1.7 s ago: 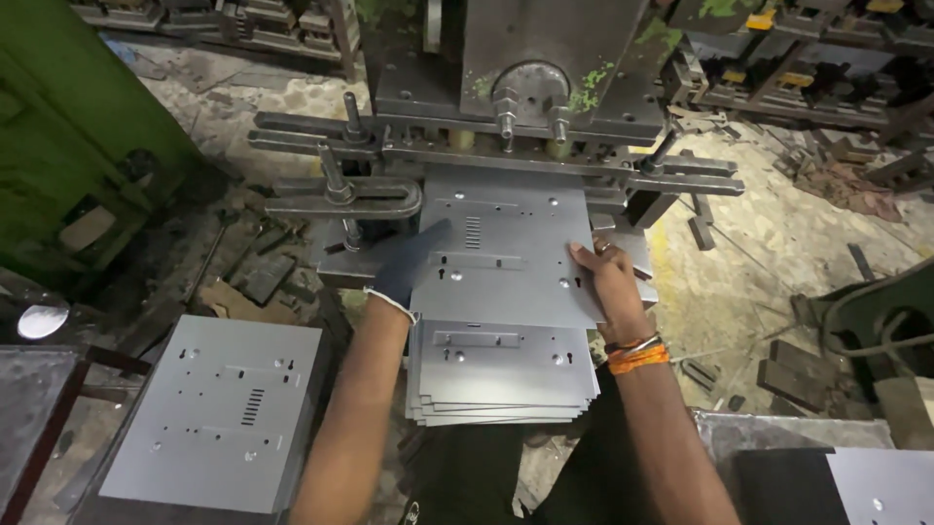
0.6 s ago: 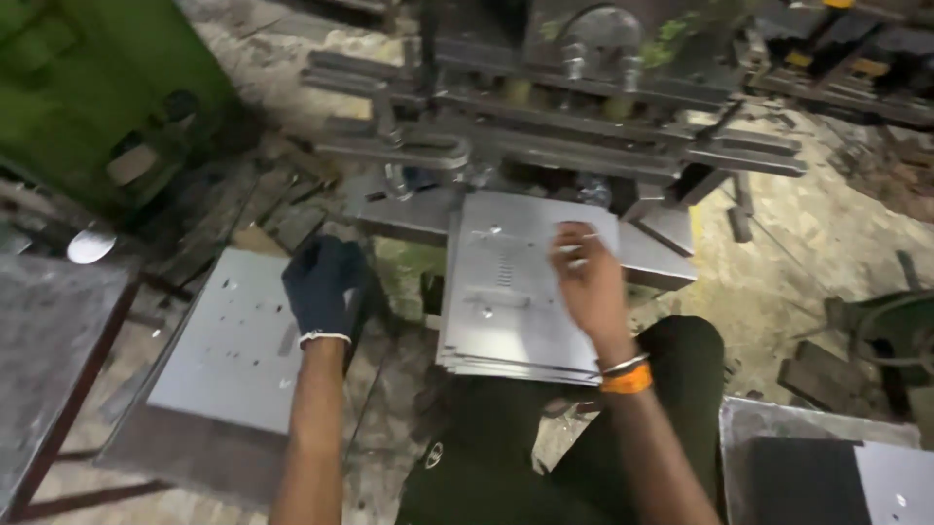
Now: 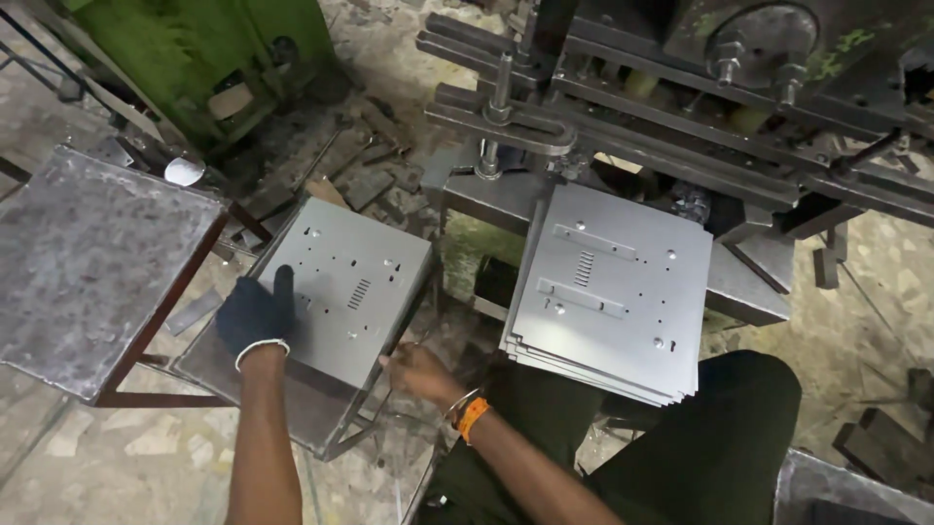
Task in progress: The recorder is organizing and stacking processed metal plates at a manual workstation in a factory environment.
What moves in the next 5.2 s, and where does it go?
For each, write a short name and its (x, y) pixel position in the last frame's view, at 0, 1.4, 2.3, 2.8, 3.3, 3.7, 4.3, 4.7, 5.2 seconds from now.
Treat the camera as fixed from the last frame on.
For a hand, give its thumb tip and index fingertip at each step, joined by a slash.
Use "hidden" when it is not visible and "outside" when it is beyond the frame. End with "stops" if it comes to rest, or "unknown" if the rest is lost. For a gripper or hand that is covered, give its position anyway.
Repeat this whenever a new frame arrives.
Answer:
perforated metal plate: (339, 289) (552, 262) (676, 218) (683, 217) (667, 327) (709, 307) (689, 204) (687, 207) (652, 304)
left hand: (289, 270)/(255, 293) (465, 270)/(472, 244) (583, 194)/(587, 193) (588, 194)/(591, 189) (599, 276)/(612, 264) (614, 290)/(629, 275) (585, 171)/(594, 166) (532, 175)/(542, 183) (397, 218)/(407, 224)
right hand: (381, 362)/(379, 353) (627, 298)/(631, 281) (735, 253)/(733, 244) (720, 247)/(736, 239) (630, 284)/(658, 209) (679, 292)/(715, 249) (735, 234)/(727, 225) (719, 239)/(721, 233) (719, 283)/(740, 271)

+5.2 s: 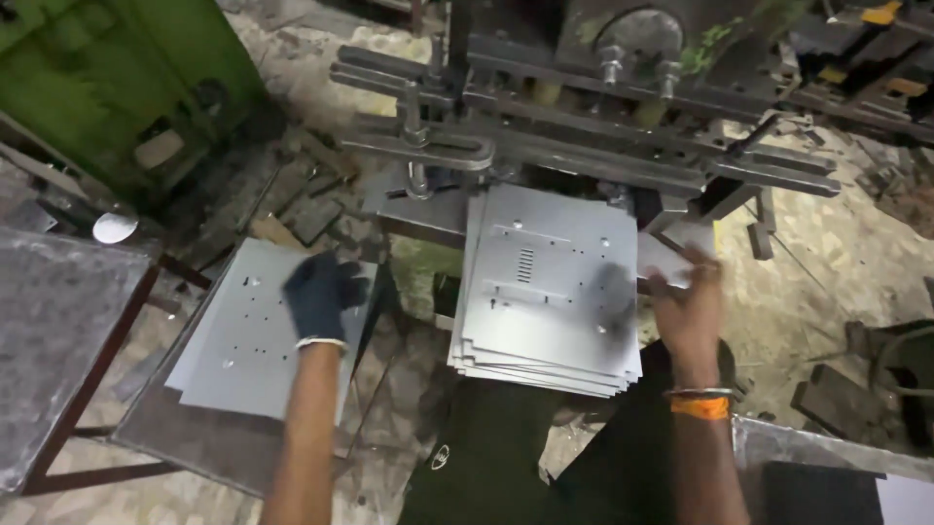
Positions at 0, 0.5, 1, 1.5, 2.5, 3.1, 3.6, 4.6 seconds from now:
perforated metal plate: (277, 328) (288, 336) (285, 337) (290, 331) (581, 222) (582, 224) (573, 329) (583, 222)
left hand: (328, 253)/(339, 257) (242, 349)/(187, 358) (188, 331)/(178, 363) (209, 315)/(198, 347) (510, 210)/(514, 208) (508, 215)/(511, 209) (481, 273)/(523, 283) (513, 200)/(517, 198)
right hand: (642, 274)/(660, 260) (348, 397)/(349, 378) (349, 385)/(350, 381) (349, 401)/(351, 392) (644, 226)/(649, 236) (638, 230)/(639, 227) (560, 278)/(559, 219) (644, 247)/(642, 242)

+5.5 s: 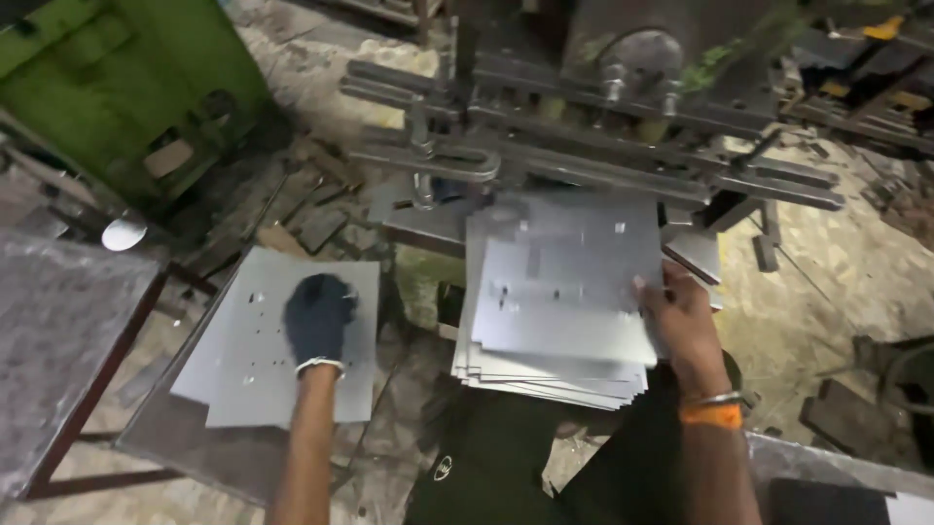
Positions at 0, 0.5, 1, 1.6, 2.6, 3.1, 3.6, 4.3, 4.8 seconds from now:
perforated metal plate: (569, 277) (551, 320) stops
perforated metal plate: (296, 340) (285, 348) (367, 320) (574, 224) (578, 216) (555, 279) (581, 325) (576, 221) (577, 225)
left hand: (333, 281)/(339, 283) (209, 365)/(182, 373) (267, 320)/(279, 317) (496, 225)/(497, 219) (490, 216)/(491, 218) (458, 246)/(518, 264) (524, 311)/(540, 285) (500, 191)/(511, 192) (464, 237)/(473, 222)
right hand: (644, 282)/(646, 251) (346, 387)/(374, 350) (449, 396)/(452, 363) (642, 285)/(635, 265) (637, 271)/(627, 263) (619, 289)/(616, 260) (553, 291)/(579, 253) (634, 244)/(633, 241) (630, 246)/(628, 233)

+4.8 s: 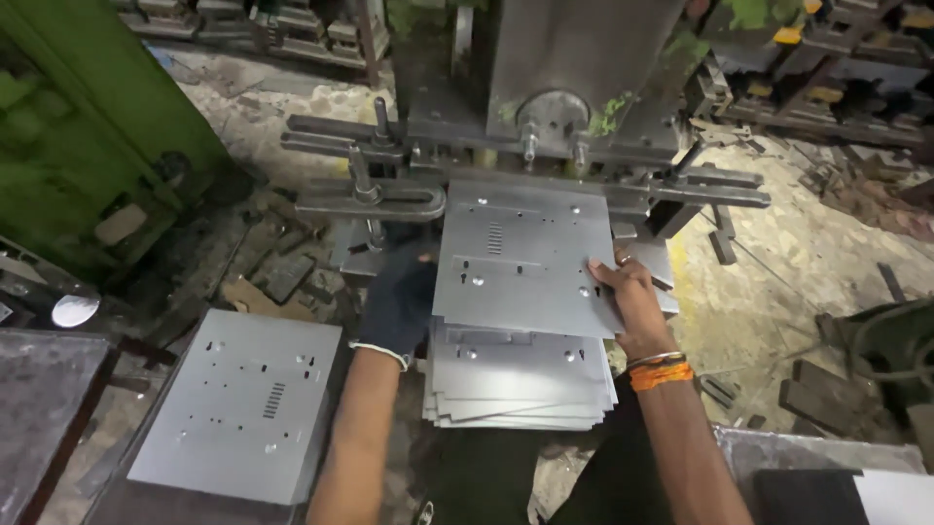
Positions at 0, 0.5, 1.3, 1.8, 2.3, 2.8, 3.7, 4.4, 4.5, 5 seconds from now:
perforated metal plate: (527, 254) (489, 333) stops
perforated metal plate: (239, 401) (239, 401) (241, 400) (235, 393) (280, 360) (491, 277) (509, 248) (514, 322) (505, 352) (528, 262)
left hand: (426, 272)/(433, 256) (256, 326)/(264, 319) (204, 403)/(143, 421) (229, 400)/(160, 417) (214, 416)/(222, 381) (446, 295)/(455, 293) (451, 240)/(456, 243) (400, 266)/(456, 257) (413, 279)/(458, 271) (484, 280)/(496, 264)
right hand: (590, 260)/(587, 248) (548, 300)/(545, 280) (294, 465)/(300, 427) (271, 462)/(285, 426) (377, 416)/(378, 378) (585, 300)/(583, 281) (587, 263)/(586, 250) (519, 288)/(519, 229) (498, 305)/(509, 234) (602, 283)/(603, 259)

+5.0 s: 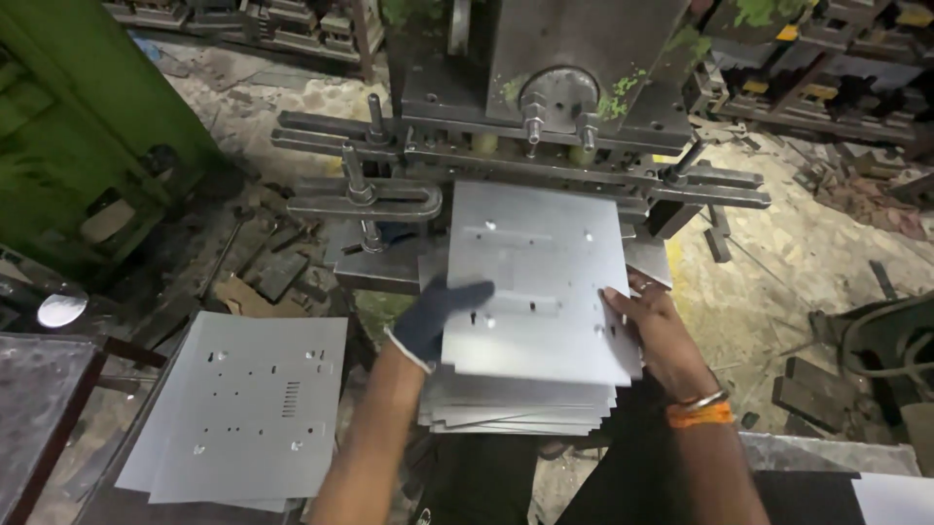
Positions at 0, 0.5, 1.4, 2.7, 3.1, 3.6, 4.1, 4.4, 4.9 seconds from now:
perforated metal plate: (537, 280) (525, 247) (501, 367) stops
perforated metal plate: (255, 404) (255, 404) (255, 404) (513, 299) (524, 254) (516, 251) (516, 254) (512, 334) (532, 309)
left hand: (487, 291)/(499, 274) (450, 232)/(468, 233) (316, 313)/(326, 310) (447, 316)/(456, 288) (461, 244)/(466, 243) (450, 240)/(452, 237) (443, 238)/(459, 241) (422, 278)/(469, 272) (479, 307)/(493, 288)
right hand: (604, 294)/(605, 270) (595, 264)/(588, 253) (593, 299)/(606, 278) (594, 327)/(596, 329) (597, 267)/(593, 262) (588, 264)/(586, 262) (567, 269)/(593, 251) (537, 299)/(530, 243) (578, 296)/(609, 273)

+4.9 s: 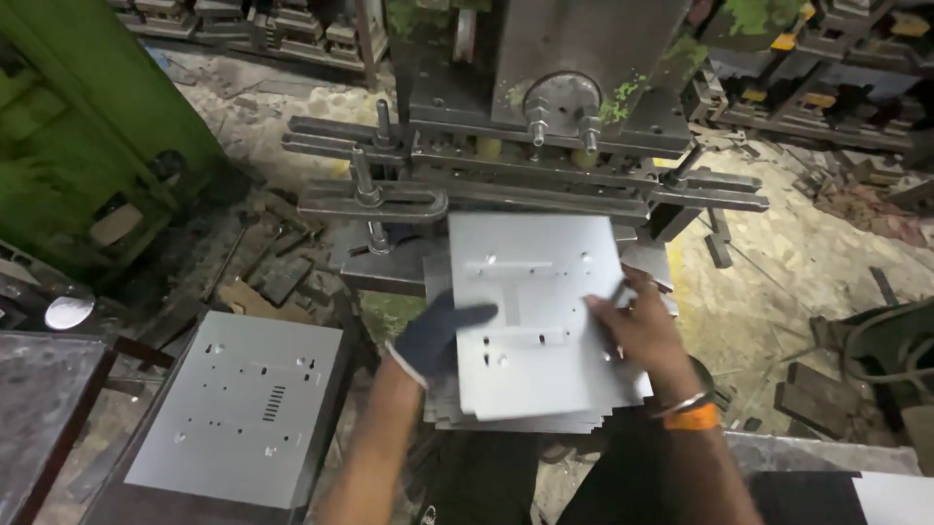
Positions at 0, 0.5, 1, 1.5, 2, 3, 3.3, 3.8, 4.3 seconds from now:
perforated metal plate: (541, 312) (534, 254) (524, 254) (529, 319) stops
perforated metal plate: (238, 404) (238, 404) (238, 404) (238, 404) (250, 405) (244, 392) (378, 364) (533, 262) (530, 250)
left hand: (490, 310)/(504, 292) (479, 230)/(488, 228) (416, 240)/(440, 235) (384, 279)/(400, 294) (202, 369)/(162, 383) (195, 407)/(180, 427) (304, 400)/(303, 369) (470, 273)/(473, 264) (456, 247)/(459, 251)
right hand: (587, 300)/(618, 278) (607, 256)/(601, 247) (595, 255)/(589, 248) (620, 290)/(636, 266) (317, 449)/(321, 420) (273, 448)/(272, 424) (463, 419)/(464, 398) (611, 282)/(603, 273) (603, 261)/(594, 255)

